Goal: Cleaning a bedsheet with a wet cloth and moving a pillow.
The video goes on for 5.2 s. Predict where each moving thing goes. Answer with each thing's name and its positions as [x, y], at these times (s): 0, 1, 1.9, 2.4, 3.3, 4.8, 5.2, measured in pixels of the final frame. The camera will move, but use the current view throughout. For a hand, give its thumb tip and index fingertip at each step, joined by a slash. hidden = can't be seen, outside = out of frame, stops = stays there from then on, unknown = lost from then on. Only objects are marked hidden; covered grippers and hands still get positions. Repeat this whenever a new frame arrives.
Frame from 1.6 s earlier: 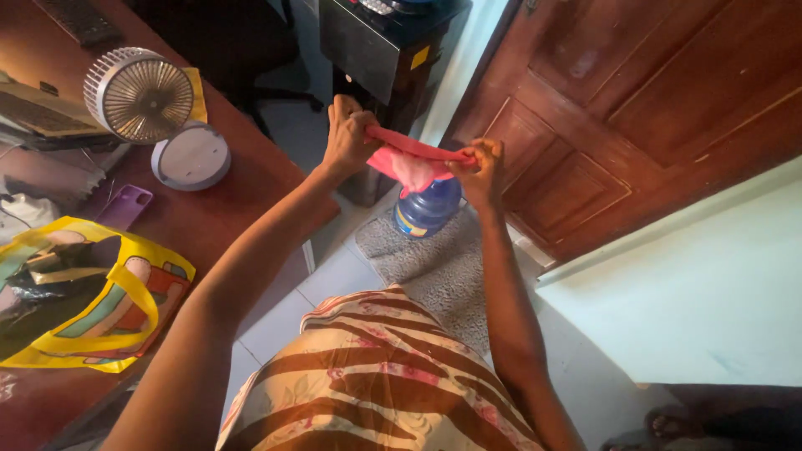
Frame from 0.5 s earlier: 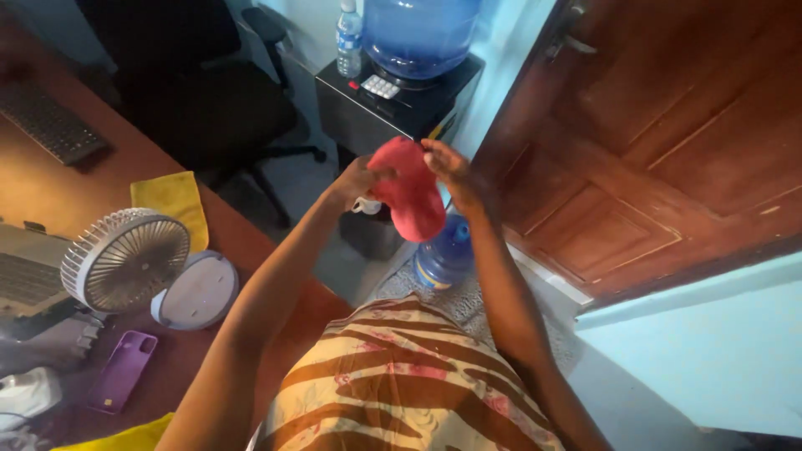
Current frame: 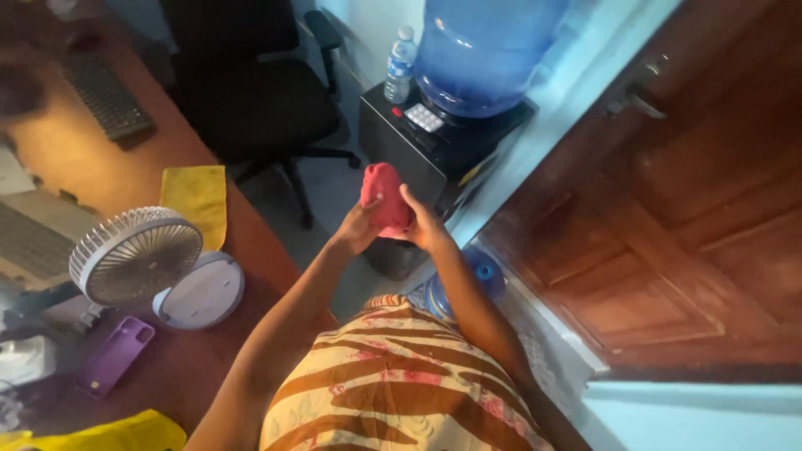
red cleaning cloth: [385, 199] [375, 197] [374, 188] [373, 190] [382, 178] [419, 160] [421, 152]
left hand: [378, 195]/[386, 184] [377, 193]/[384, 184] [367, 171]/[382, 170] [374, 181]/[382, 178] [376, 175]/[383, 171] [409, 159]/[422, 159] [410, 144]/[424, 145]
right hand: [407, 189]/[387, 194] [402, 151]/[397, 118] [395, 149]/[386, 116] [385, 134]/[398, 88] [419, 173]/[412, 190] [439, 151]/[443, 140] [437, 146]/[440, 139]

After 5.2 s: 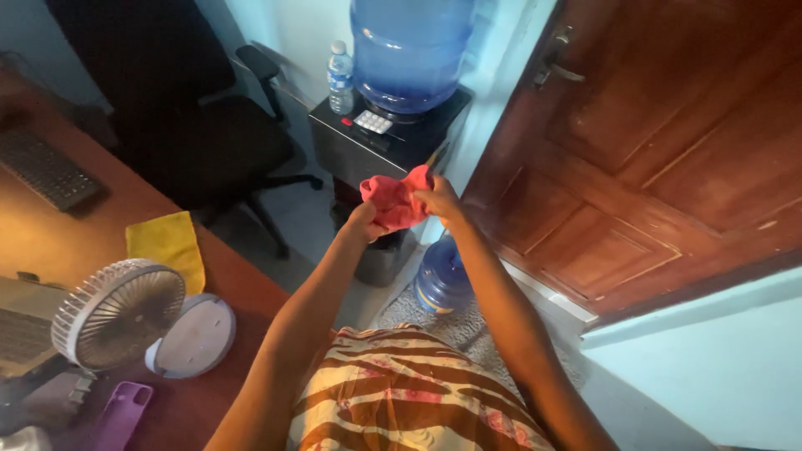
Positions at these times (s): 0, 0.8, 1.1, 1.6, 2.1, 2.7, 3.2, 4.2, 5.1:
red cleaning cloth: [396, 200] [438, 172] [449, 158] [432, 168] [364, 205] [149, 331] outside outside outside
left hand: [383, 193]/[397, 190] [400, 133]/[448, 153] [461, 175]/[451, 155] [446, 202]/[432, 167] [374, 247]/[347, 201] [193, 356]/[135, 339] outside outside outside
right hand: [413, 193]/[413, 184] [434, 183]/[433, 167] [459, 160]/[444, 157] [440, 167]/[424, 160] [374, 193]/[353, 189] [161, 313]/[138, 316] outside outside outside

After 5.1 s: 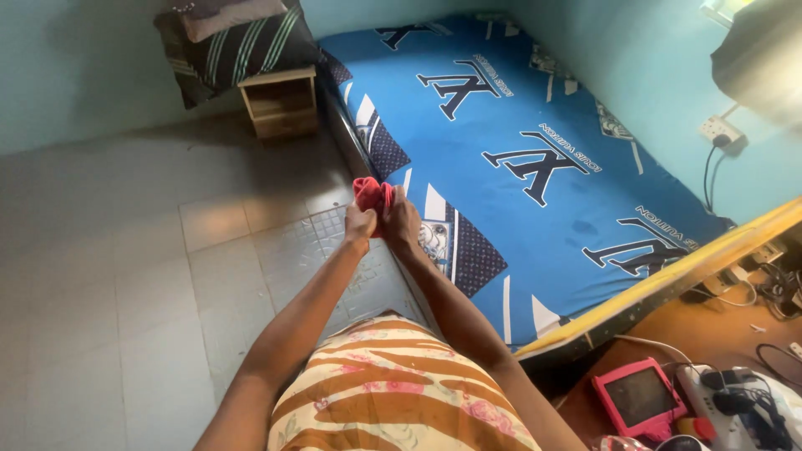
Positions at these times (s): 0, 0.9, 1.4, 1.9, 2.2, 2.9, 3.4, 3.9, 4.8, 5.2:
red cleaning cloth: [373, 200] [379, 190] [414, 170] [402, 184] [404, 164] [354, 104] [372, 138] [418, 125] [441, 97] [506, 146]
left hand: [371, 211]/[374, 184] [357, 162]/[361, 163] [387, 136]/[392, 139] [394, 141]/[394, 142] [372, 133]/[398, 158] [343, 88]/[359, 71] [372, 127]/[403, 109] [412, 97]/[423, 110] [441, 91]/[448, 97] [449, 136]/[447, 146]
right hand: [383, 193]/[392, 193] [390, 180]/[396, 171] [443, 157]/[431, 148] [413, 160]/[400, 157] [416, 129]/[407, 130] [375, 106]/[387, 102] [394, 127]/[400, 122] [439, 118]/[436, 117] [444, 77]/[462, 79] [515, 139]/[522, 139]

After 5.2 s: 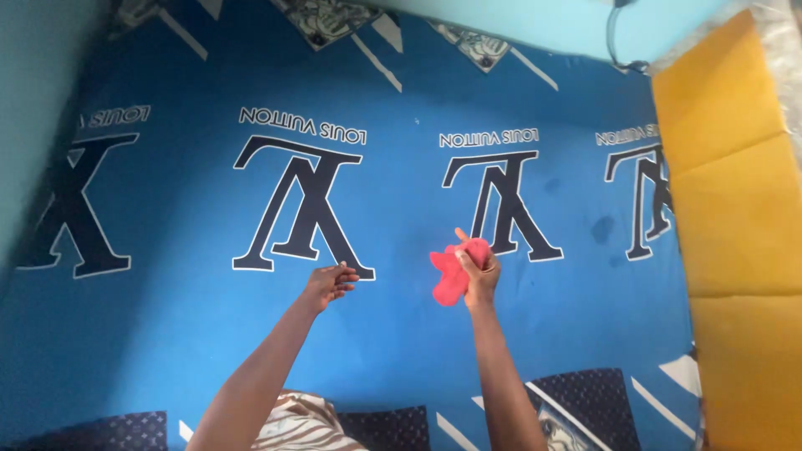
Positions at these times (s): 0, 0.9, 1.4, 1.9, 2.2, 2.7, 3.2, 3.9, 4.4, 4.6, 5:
red cleaning cloth: [457, 269] [454, 130] [434, 129] [433, 135] [431, 131] [439, 123] [419, 105] [380, 128] [387, 129] [405, 114] [440, 124]
left hand: [346, 261]/[353, 270] [356, 209]/[361, 221] [357, 215]/[363, 227] [366, 211]/[372, 223] [366, 209]/[371, 221] [367, 212]/[372, 224] [369, 216]/[374, 228] [373, 220]/[378, 232] [382, 220]/[386, 232] [376, 223]/[380, 234] [371, 221]/[376, 232]
right hand: [459, 253]/[463, 242] [452, 142]/[450, 127] [435, 137]/[429, 132] [437, 130]/[433, 128] [433, 132]/[433, 130] [435, 126]/[436, 123] [419, 99]/[424, 105] [384, 129]/[381, 123] [389, 130]/[388, 126] [407, 118]/[407, 115] [438, 121]/[439, 121]

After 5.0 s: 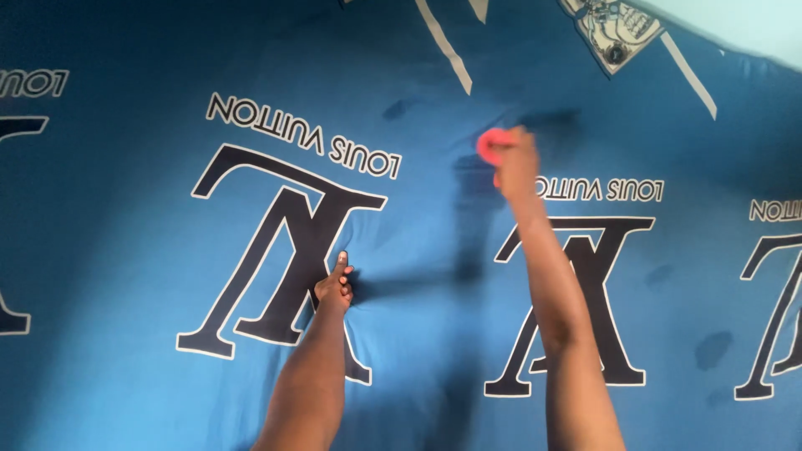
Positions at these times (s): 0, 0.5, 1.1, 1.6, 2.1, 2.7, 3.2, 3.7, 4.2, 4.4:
red cleaning cloth: [496, 148] [495, 150] [497, 137] [470, 131] [475, 152] [452, 154] [440, 167] [490, 138] stops
left hand: [346, 254]/[348, 273] [342, 247]/[343, 266] [341, 247]/[342, 266] [334, 248]/[338, 266] [337, 248]/[339, 267] [343, 245]/[342, 264] [341, 241]/[343, 260] stops
right hand: [494, 143]/[497, 141] [493, 152]/[499, 148] [501, 140]/[503, 133] [459, 139]/[456, 138] [481, 150]/[485, 141] [448, 162]/[438, 156] [437, 175]/[425, 173] [487, 143]/[487, 140] [502, 145]/[508, 132] [488, 142]/[494, 137]

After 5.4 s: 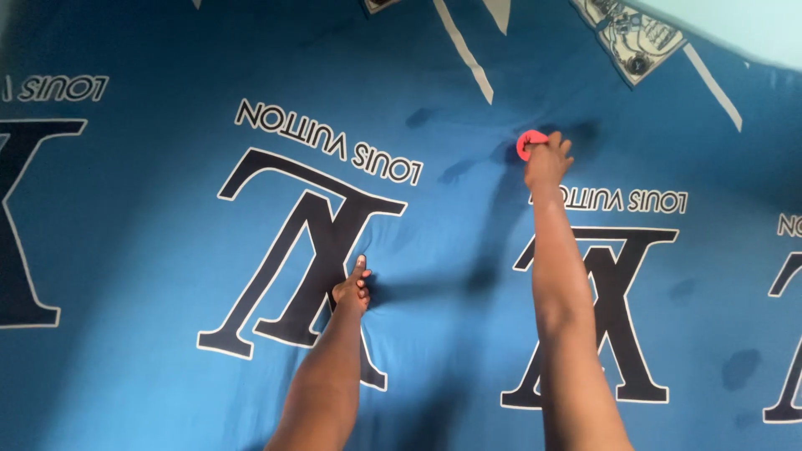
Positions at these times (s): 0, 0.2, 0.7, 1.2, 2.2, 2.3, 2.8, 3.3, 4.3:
red cleaning cloth: [534, 145] [513, 159] [457, 173] [505, 189] outside [467, 427] outside outside outside
left hand: [367, 256]/[367, 273] [368, 255]/[368, 272] [363, 255]/[364, 273] [325, 254]/[327, 276] outside outside outside outside outside
right hand: [532, 159]/[527, 149] [512, 166]/[509, 164] [462, 181]/[466, 170] [501, 192]/[505, 183] outside/[468, 448] [473, 424]/[474, 412] outside/[412, 446] outside outside

